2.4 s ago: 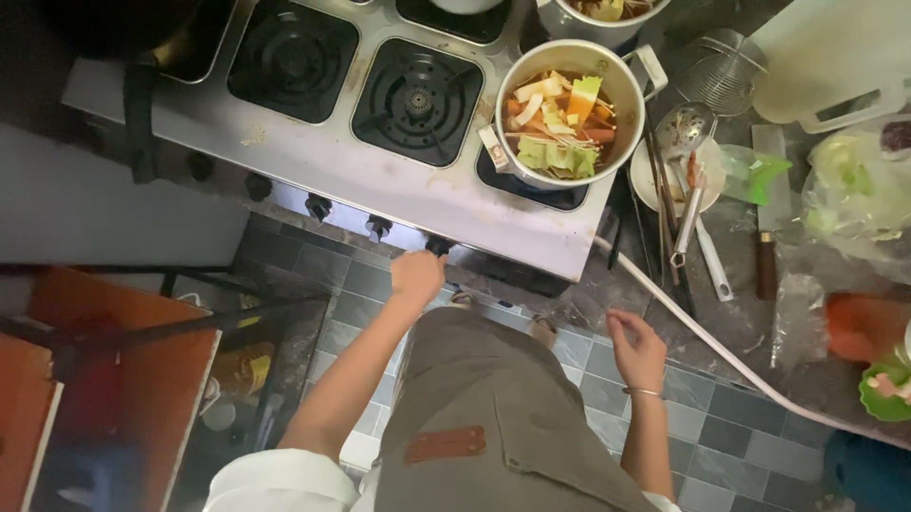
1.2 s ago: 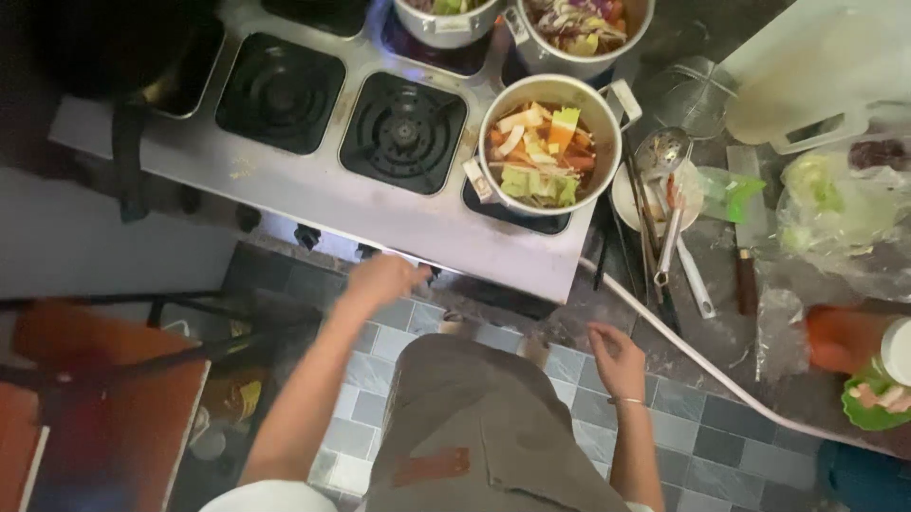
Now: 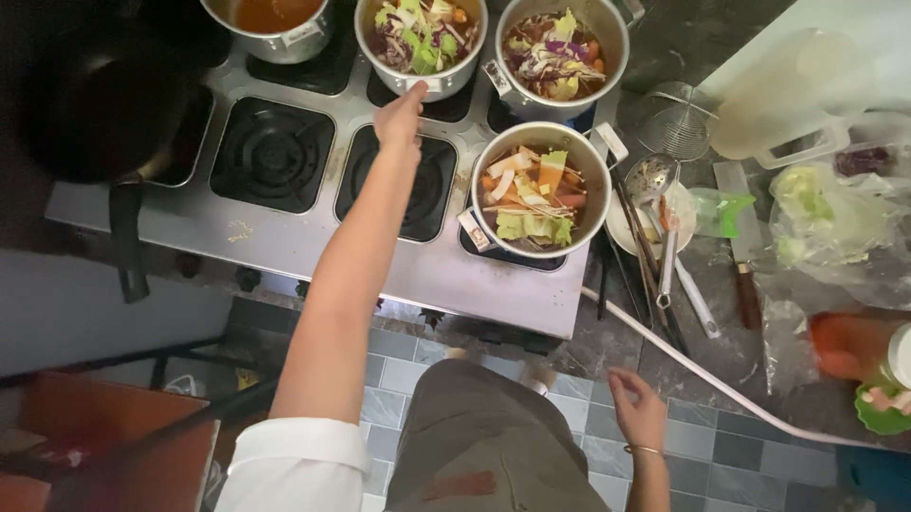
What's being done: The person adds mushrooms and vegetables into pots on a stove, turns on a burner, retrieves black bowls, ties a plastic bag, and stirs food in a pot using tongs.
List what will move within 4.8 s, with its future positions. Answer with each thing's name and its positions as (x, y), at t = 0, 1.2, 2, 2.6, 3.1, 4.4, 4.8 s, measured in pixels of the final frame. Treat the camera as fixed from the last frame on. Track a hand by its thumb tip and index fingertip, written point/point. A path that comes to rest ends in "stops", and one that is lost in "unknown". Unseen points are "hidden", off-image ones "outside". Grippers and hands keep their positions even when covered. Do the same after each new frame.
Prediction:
aluminium pot of mushrooms and vegetables: (421, 40) (383, 106) (379, 113) (384, 159) stops
left hand: (423, 85)/(422, 97) (362, 165)/(365, 174) (351, 164)/(367, 165) (361, 217)/(381, 214) (377, 304)/(359, 316) (466, 415)/(517, 406) (526, 464)/(549, 423)
right hand: (612, 378)/(614, 371) (599, 379)/(600, 370) (603, 384)/(605, 376) (600, 377)/(600, 369) (594, 378)/(596, 369) (691, 394)/(637, 374) (663, 363)/(652, 353)

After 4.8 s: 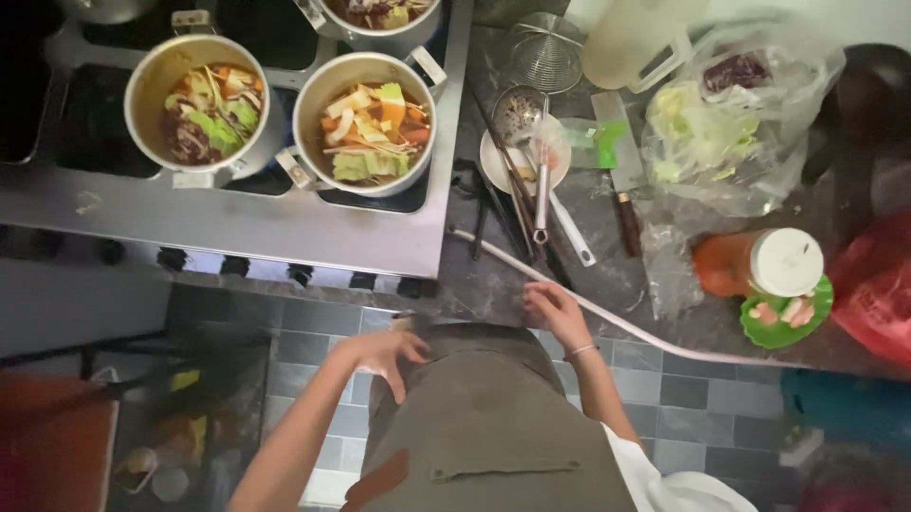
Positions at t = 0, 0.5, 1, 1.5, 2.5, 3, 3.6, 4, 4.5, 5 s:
clear wrapper with green top: (595, 144) (595, 144) (601, 162) (615, 173) (569, 191) stops
plastic bag of cabbage: (733, 121) (733, 121) (733, 121) (733, 121) (759, 78) (713, 88) stops
crumpled clear plastic wrapper: (672, 267) (672, 267) (672, 267) (672, 267) (672, 267) (672, 267) (672, 267) (691, 213) (701, 182) (592, 222)
translucent plastic pitcher: (633, 43) (633, 43) (633, 43) (633, 43) (657, 13) (624, 33) stops
left hand: (396, 404)/(426, 364) (453, 340)/(456, 333) (489, 347)/(493, 333) (624, 219)/(609, 170) (799, 9)/(788, 9) (748, 195)/(725, 156) (690, 291)/(707, 249) (679, 247)/(681, 229) (674, 202)/(661, 166) (569, 224)/(564, 221)
right hand: (534, 294)/(527, 287) (604, 213)/(592, 209) (606, 176)/(597, 184) (721, 157)/(766, 151) (775, 69)/(789, 66) (818, 306)/(827, 287) (745, 308)/(748, 302) (706, 288)/(720, 268) (690, 294)/(689, 279) (662, 286)/(654, 278)

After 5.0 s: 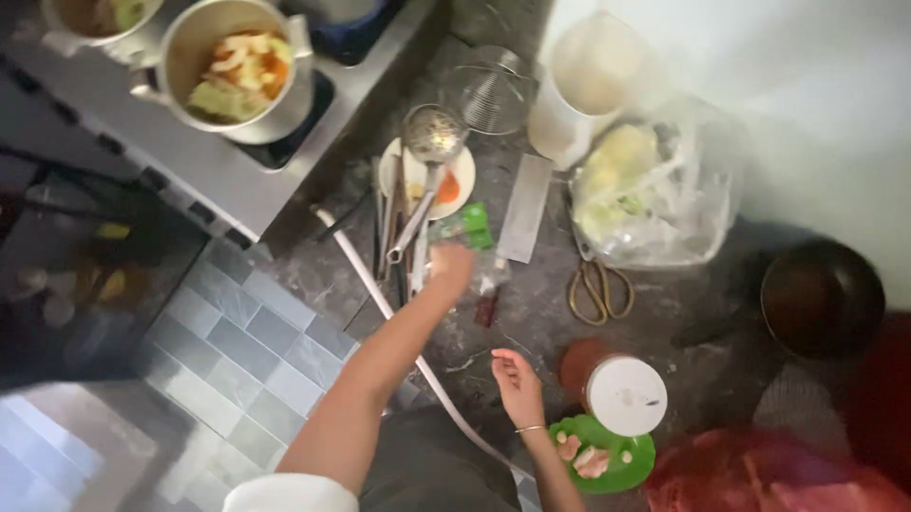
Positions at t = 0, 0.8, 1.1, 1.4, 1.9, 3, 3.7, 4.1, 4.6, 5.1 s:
clear wrapper with green top: (464, 228) (468, 223) (346, 269) outside outside outside outside hidden hidden hidden
crumpled clear plastic wrapper: (477, 270) outside outside outside outside outside outside hidden hidden hidden
left hand: (462, 261)/(461, 256) outside outside outside outside outside outside outside outside outside
right hand: (497, 364)/(496, 353) (441, 234)/(447, 245) (314, 319)/(319, 319) outside outside outside outside outside outside outside

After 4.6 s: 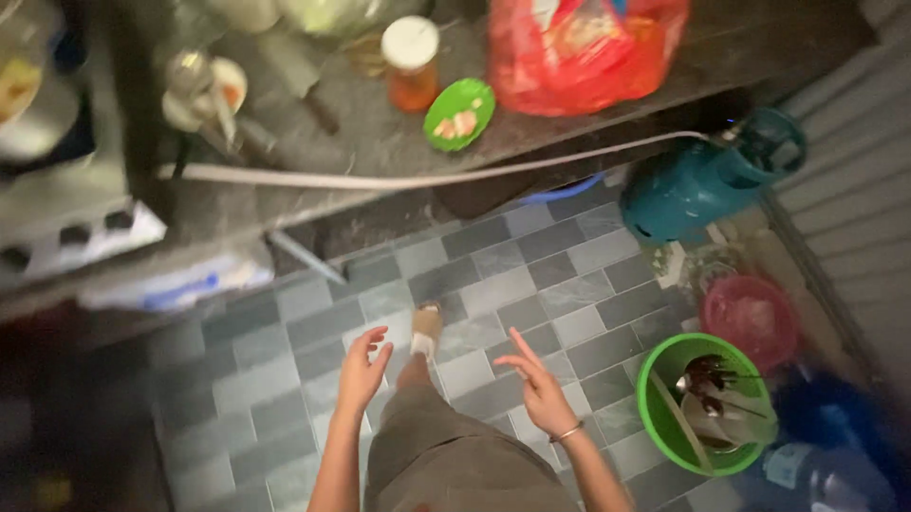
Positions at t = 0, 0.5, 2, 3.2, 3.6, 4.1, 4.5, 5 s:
black octagonal tray: hidden hidden outside (698, 50) (683, 43) (707, 37) hidden hidden
black octagonal tray: hidden hidden hidden outside (744, 0) (702, 42) (741, 12) outside
left hand: (389, 348)/(382, 331) (472, 158)/(478, 152) outside (673, 44)/(659, 59) (670, 32)/(668, 52) (675, 49)/(660, 46) (715, 39)/(691, 42) outside
right hand: (523, 373)/(498, 362) (574, 212)/(564, 175) outside outside outside (755, 31)/(769, 32) (782, 13)/(779, 21) outside

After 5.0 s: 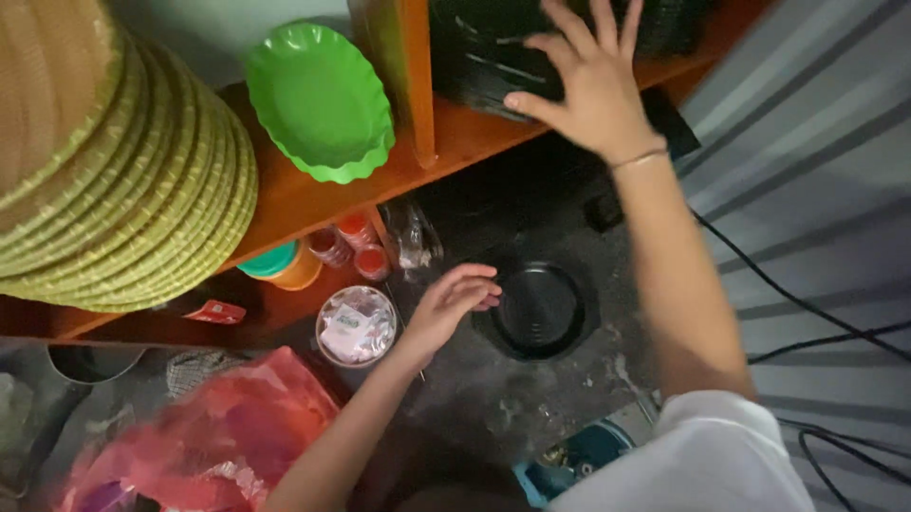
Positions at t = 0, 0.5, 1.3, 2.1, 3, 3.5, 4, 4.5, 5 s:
black octagonal tray: (498, 36) (546, 161) (505, 284) (470, 347) (430, 451) outside outside outside hidden
black octagonal tray: hidden outside (556, 113) (468, 341) (433, 454) outside outside outside hidden
black octagonal tray: hidden hidden (510, 21) (510, 21) (666, 436) outside outside hidden hidden
left hand: (479, 290)/(490, 275) (433, 216)/(468, 197) (424, 290)/(478, 288) (419, 388)/(432, 375) (378, 488)/(400, 468) outside outside outside unknown
right hand: (510, 98)/(534, 41) (588, 297)/(569, 252) (566, 267)/(597, 210) (505, 100)/(523, 37) (690, 510)/(684, 505) outside outside unknown

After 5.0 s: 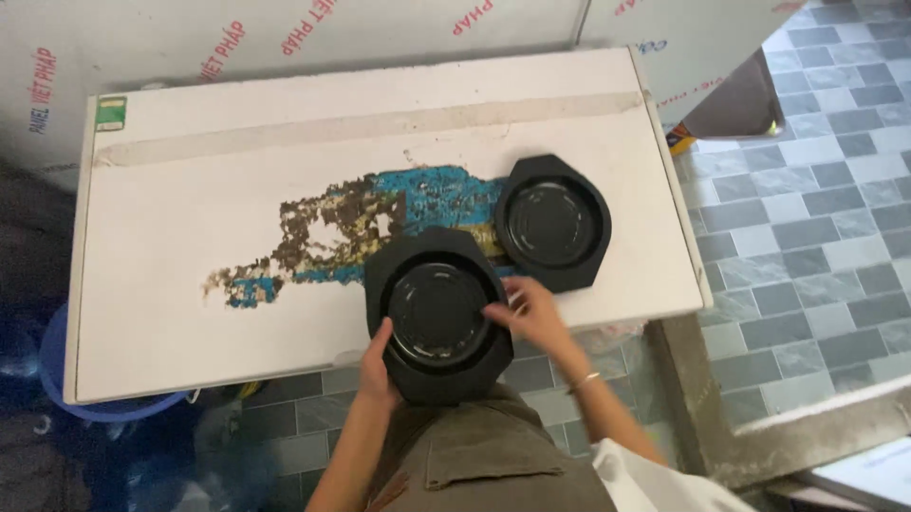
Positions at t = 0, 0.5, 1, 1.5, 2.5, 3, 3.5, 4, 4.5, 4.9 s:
black octagonal tray: (437, 317) (306, 302) (303, 268) (314, 267) (314, 267) (314, 267) (314, 267) (314, 267) hidden hidden
black octagonal tray: (437, 311) (451, 251) (441, 231) (423, 235) stops
black bowl with handles: hidden hidden hidden hidden hidden hidden outside outside (243, 304) (299, 263)
black bowl with handles: hidden hidden hidden hidden hidden hidden hidden outside outside (69, 405)
left hand: (380, 318)/(412, 310) (242, 309)/(266, 299) (326, 279)/(293, 250) outside unknown
right hand: (491, 313)/(502, 287) (476, 216)/(482, 195) (469, 202)/(479, 181) (331, 318)/(339, 299) unknown

